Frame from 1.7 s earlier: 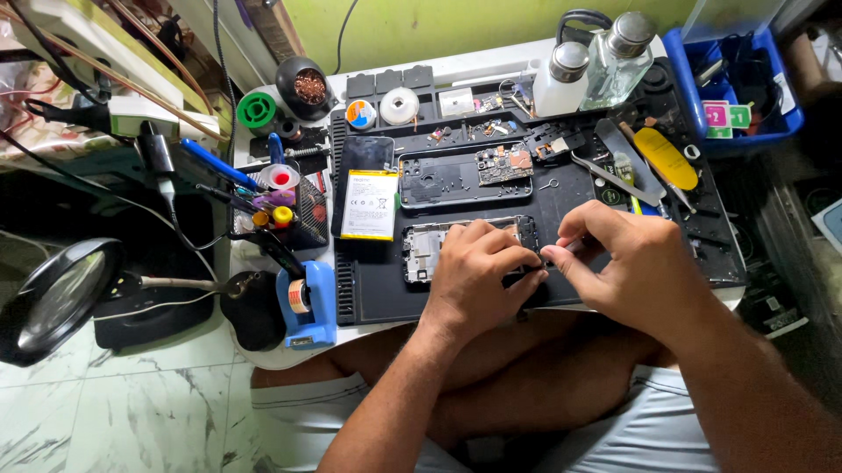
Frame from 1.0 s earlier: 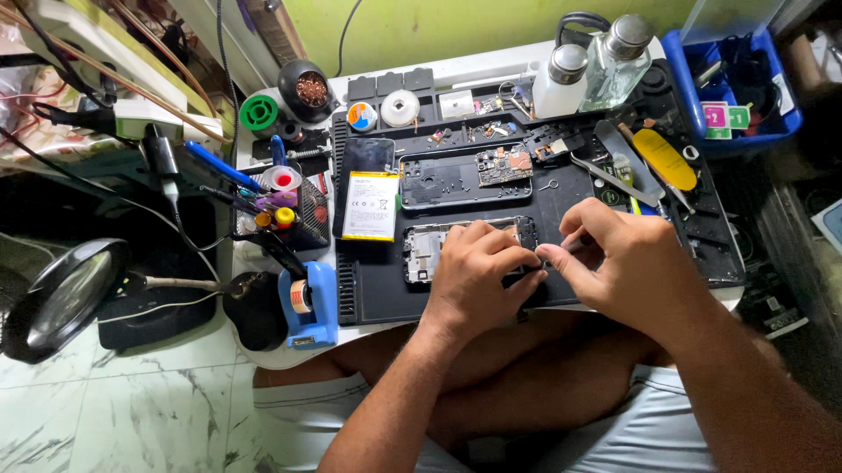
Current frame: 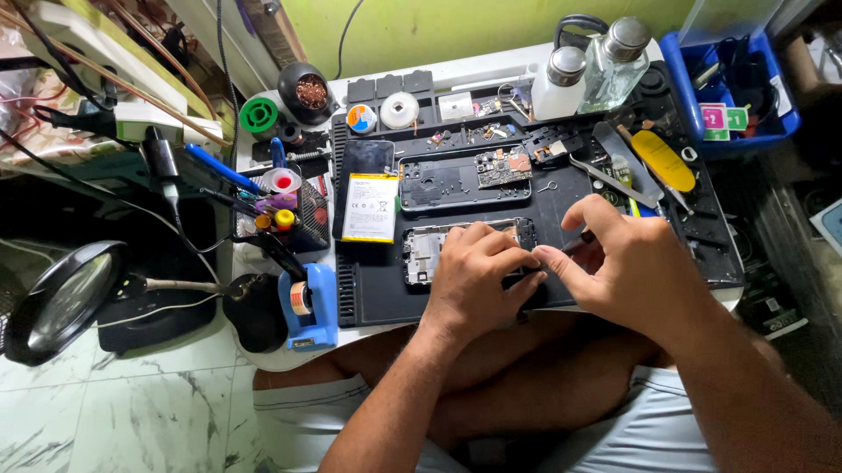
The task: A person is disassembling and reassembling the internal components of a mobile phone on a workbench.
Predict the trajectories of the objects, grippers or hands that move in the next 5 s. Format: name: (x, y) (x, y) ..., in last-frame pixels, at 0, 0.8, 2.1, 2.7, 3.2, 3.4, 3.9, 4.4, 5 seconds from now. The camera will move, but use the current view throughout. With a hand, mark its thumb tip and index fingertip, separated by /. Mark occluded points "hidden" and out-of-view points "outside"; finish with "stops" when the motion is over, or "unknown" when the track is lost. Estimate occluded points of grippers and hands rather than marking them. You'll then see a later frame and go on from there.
black and silver precision screwdriver: (579, 240) (577, 245) (621, 214) (585, 214) (587, 232) stops
left hand: (542, 270)/(534, 266) (544, 284)/(529, 268) (492, 219)/(492, 198) (494, 270)/(480, 232) (487, 261)/(477, 229) (470, 246)/(473, 226) (459, 242)/(470, 224) (477, 252)/(466, 221) (479, 253)/(466, 220)
right hand: (545, 258)/(571, 229) (550, 250)/(569, 236) (587, 200)/(614, 156) (570, 220)/(574, 185) (557, 212)/(569, 179) (522, 245)/(524, 212) (501, 286)/(502, 211) (545, 232)/(534, 213) (537, 215)/(515, 214)

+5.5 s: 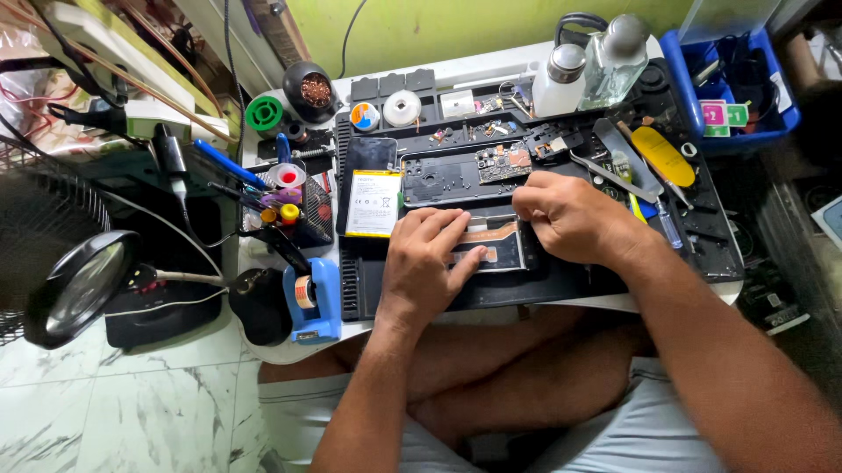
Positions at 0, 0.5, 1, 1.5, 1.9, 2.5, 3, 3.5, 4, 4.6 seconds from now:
curved metal tweezers: (613, 177) (585, 163) (618, 155) (583, 259) (594, 231) (556, 268) (550, 266) (543, 270) (541, 273) (542, 265)
left hand: (482, 248)/(468, 214) (504, 276)/(482, 223) (503, 273)/(481, 225) (503, 272)/(481, 223) (504, 273)/(481, 225) (505, 273)/(483, 224) (504, 273)/(481, 224) stops
right hand: (538, 212)/(523, 221) (587, 172)/(592, 158) (618, 161)/(614, 153) (569, 270)/(564, 253) (581, 254)/(585, 222) (565, 279)/(547, 257) (555, 266)/(546, 258) (552, 273)/(547, 275) (556, 279)/(551, 289) (558, 275)/(554, 283)

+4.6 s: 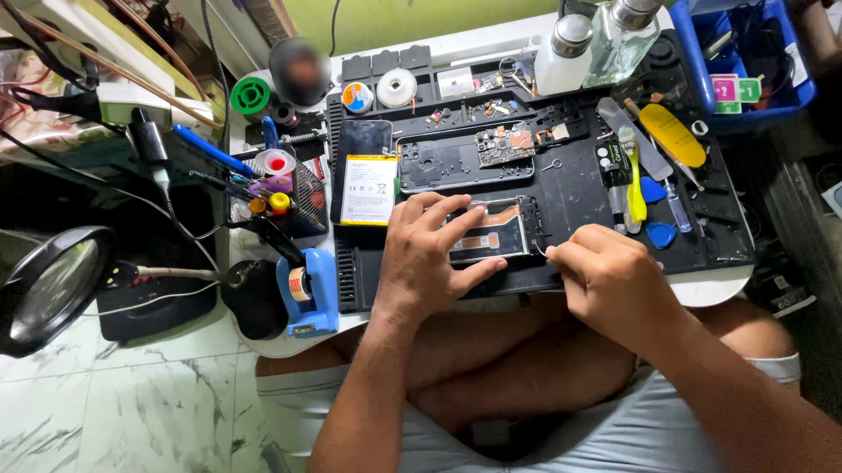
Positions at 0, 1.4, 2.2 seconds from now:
curved metal tweezers: (545, 252) (537, 226) (544, 168)
right hand: (562, 262)/(557, 271) (527, 234)/(541, 195) (522, 203)/(539, 171)

